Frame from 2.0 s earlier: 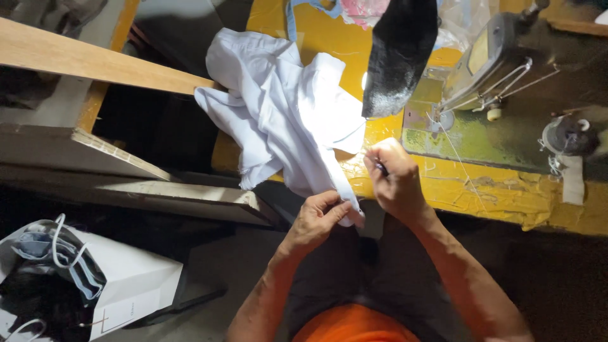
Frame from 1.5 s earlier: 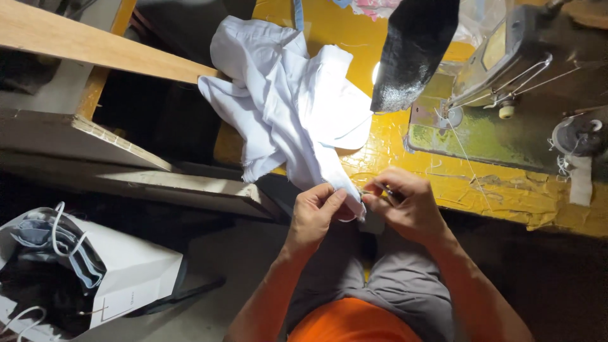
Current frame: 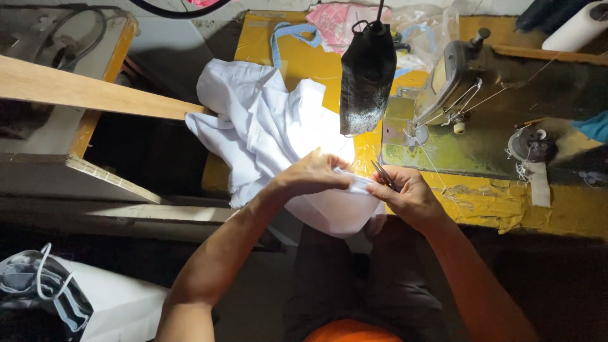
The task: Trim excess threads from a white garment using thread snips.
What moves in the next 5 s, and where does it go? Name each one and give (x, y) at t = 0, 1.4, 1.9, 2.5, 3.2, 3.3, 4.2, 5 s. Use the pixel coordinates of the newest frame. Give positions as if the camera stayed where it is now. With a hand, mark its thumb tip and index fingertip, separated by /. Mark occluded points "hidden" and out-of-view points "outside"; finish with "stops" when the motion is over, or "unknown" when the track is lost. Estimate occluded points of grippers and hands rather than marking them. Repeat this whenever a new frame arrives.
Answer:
white garment: (278, 141) (273, 139) (273, 135) (274, 132) (273, 132) (273, 131) (283, 143) (302, 144)
thread snips: (385, 177) (371, 165) (375, 160) (370, 172) (365, 169) (367, 170) (397, 161) (437, 159)
left hand: (347, 187)/(351, 187) (344, 171)/(338, 178) (338, 168)/(332, 165) (341, 159)/(328, 162) (340, 174)/(334, 168) (342, 176)/(336, 167) (317, 144)/(318, 138) (312, 116)/(300, 121)
right hand: (367, 186)/(369, 189) (360, 182)/(361, 184) (362, 169)/(361, 174) (348, 173)/(348, 157) (348, 178)/(347, 179) (349, 178)/(346, 178) (373, 167)/(379, 172) (409, 158)/(416, 161)

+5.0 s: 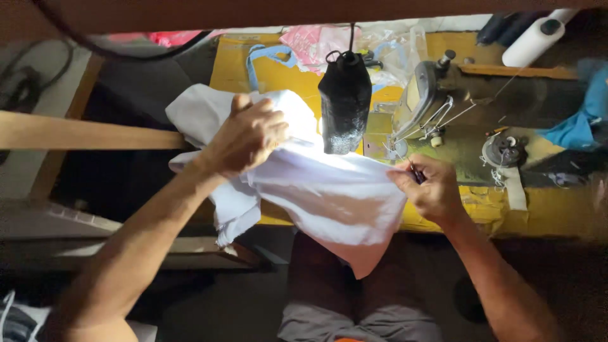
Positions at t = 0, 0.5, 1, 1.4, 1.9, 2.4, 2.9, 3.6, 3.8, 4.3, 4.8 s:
white garment: (283, 169) (269, 166) (263, 163) (261, 161) (260, 162) (259, 161) (265, 164) stops
thread snips: (416, 174) (377, 232) (383, 217) (378, 212) (377, 202) (376, 197) (384, 215) (371, 203) (370, 191) (359, 209) (373, 212)
left hand: (290, 141)/(279, 146) (336, 219)/(352, 233) (351, 213)/(353, 217) (344, 216)/(346, 221) (350, 222)/(349, 229) (334, 225)/(339, 223) (333, 200)/(334, 214) (342, 214)/(339, 220) (344, 214)/(341, 221) (333, 218)/(334, 226) (330, 214)/(325, 200)
right hand: (389, 175)/(397, 177) (381, 214)/(370, 203) (363, 219)/(366, 212) (359, 209)/(359, 208) (356, 196)/(356, 199) (356, 199)/(354, 203) (360, 217)/(360, 216) (352, 206)/(355, 212) (351, 204)/(352, 210) (346, 216)/(346, 218) (349, 210)/(349, 211)

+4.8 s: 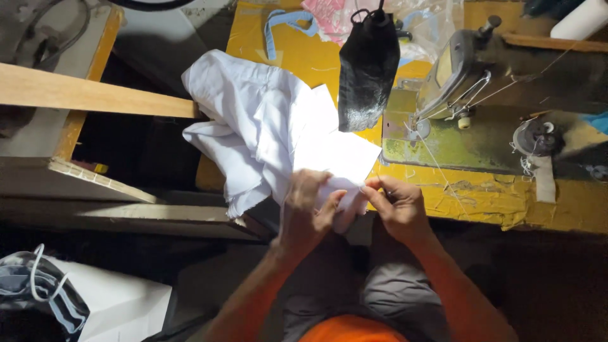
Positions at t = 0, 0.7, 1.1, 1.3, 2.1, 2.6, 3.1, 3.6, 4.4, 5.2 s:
white garment: (280, 140) (290, 142) (290, 144) (289, 145) (288, 142) (285, 142) (282, 141) (281, 142) (280, 141) (302, 146)
thread snips: (388, 194) (404, 177) (399, 176) (399, 176) (393, 170) (375, 184) (382, 169) (360, 173) (377, 167) (434, 152)
left hand: (342, 192)/(339, 177) (323, 169)/(324, 163) (374, 184)/(373, 177) (365, 185)/(362, 186) (348, 175)/(349, 180) (344, 171)/(347, 176) (343, 169)/(344, 175) (344, 165)/(343, 172) (349, 170)/(349, 179) (345, 138)/(335, 129)
right hand: (362, 190)/(362, 191) (383, 190)/(386, 194) (381, 184)/(383, 194) (379, 184)/(380, 194) (375, 177)/(377, 186) (361, 186)/(363, 180) (368, 172)/(373, 172) (362, 177)/(366, 174) (360, 176)/(364, 182) (398, 163)/(406, 161)

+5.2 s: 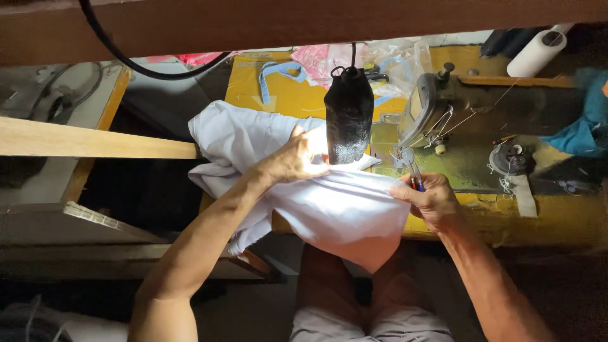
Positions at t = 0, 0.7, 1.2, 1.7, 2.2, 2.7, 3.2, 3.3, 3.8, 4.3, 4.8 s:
thread snips: (416, 177) (404, 174) (388, 210) (384, 233) (383, 239) (405, 218) (361, 210) (358, 210) (356, 210) (352, 204) (357, 208)
left hand: (335, 169)/(325, 162) (305, 136)/(301, 141) (248, 189)/(245, 189) (334, 193)/(334, 199) (337, 195)/(339, 204) (340, 199)/(338, 208) (343, 199)/(343, 210) (345, 200)/(345, 211) (346, 201)/(350, 206) stops
right hand: (386, 189)/(393, 187) (381, 187)/(383, 179) (390, 194)/(381, 192) (389, 212)/(378, 209) (387, 222)/(379, 216) (385, 217)/(391, 200) (353, 213)/(354, 212) (350, 211)/(354, 213) (347, 208)/(355, 214) (349, 206)/(352, 213) (352, 207)/(357, 214)

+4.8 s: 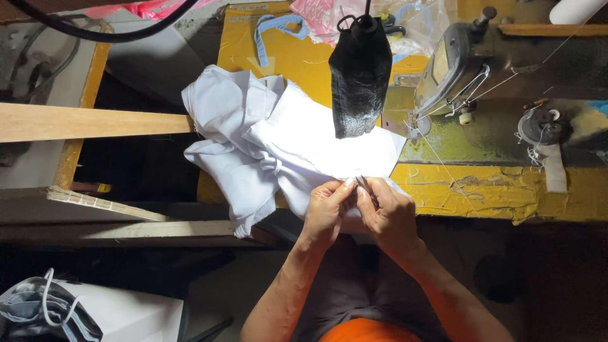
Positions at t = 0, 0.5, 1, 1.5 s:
thread snips: (366, 188) (368, 187) (386, 177) (383, 179)
right hand: (360, 187)/(366, 194) (362, 185)/(366, 193) (361, 178)/(365, 178) (365, 179)/(371, 167)

